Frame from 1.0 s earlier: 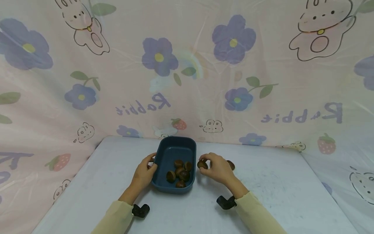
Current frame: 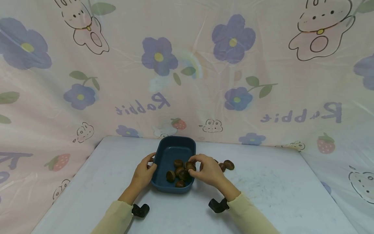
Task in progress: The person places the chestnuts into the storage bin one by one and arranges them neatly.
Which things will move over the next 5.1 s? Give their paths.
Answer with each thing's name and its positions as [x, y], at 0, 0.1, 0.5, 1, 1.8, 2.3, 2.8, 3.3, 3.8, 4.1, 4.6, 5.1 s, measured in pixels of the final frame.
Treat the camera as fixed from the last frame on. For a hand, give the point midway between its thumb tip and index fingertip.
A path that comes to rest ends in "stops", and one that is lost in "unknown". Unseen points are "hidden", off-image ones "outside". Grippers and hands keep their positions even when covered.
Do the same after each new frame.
brown chestnut: [191, 167] [189, 168] [185, 174] [183, 176] stops
right hand: [190, 168] [190, 169] [190, 172] [190, 173] [203, 170] [211, 169] [215, 166] stops

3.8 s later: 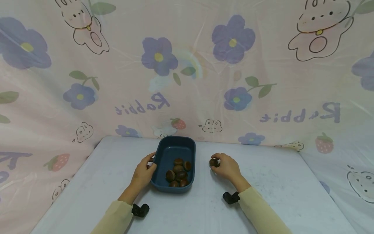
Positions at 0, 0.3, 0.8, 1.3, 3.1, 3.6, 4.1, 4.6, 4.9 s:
brown chestnut: [213, 163] [214, 163] [213, 163] [212, 162] [192, 162] [189, 166] [188, 169] stops
right hand: [214, 165] [214, 164] [213, 165] [213, 164] [192, 164] [188, 167] [187, 172] stops

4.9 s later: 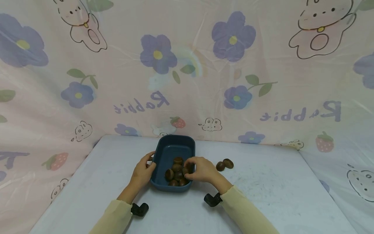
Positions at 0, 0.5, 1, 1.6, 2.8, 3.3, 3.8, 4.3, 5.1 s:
right hand: [186, 173] [186, 174] [186, 173] [190, 169] [209, 166] [216, 167] [221, 170] stops

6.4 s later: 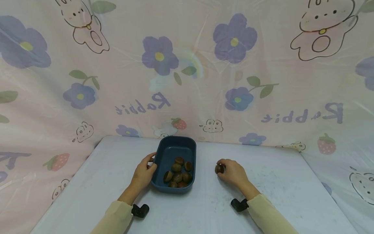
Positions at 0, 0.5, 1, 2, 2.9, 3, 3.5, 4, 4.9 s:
brown chestnut: [219, 169] [217, 167] [212, 164] [199, 161] [190, 165] [189, 165] [187, 165] stops
right hand: [220, 171] [217, 168] [213, 165] [199, 162] [188, 167] stops

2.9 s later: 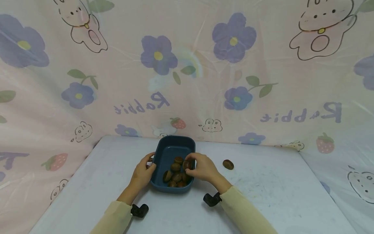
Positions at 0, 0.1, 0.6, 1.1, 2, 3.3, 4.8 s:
right hand: [187, 167] [187, 167] [185, 167] [184, 168] [184, 168] [190, 164] [219, 163]

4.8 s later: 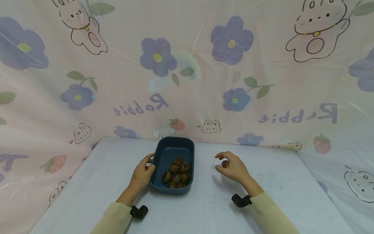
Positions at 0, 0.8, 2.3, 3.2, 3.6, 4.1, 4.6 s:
brown chestnut: [226, 164] [227, 165] [226, 164] [212, 160] [204, 161] [191, 164] [183, 168]
right hand: [218, 164] [226, 165] [227, 165] [213, 161] [205, 163] [192, 165] [183, 169]

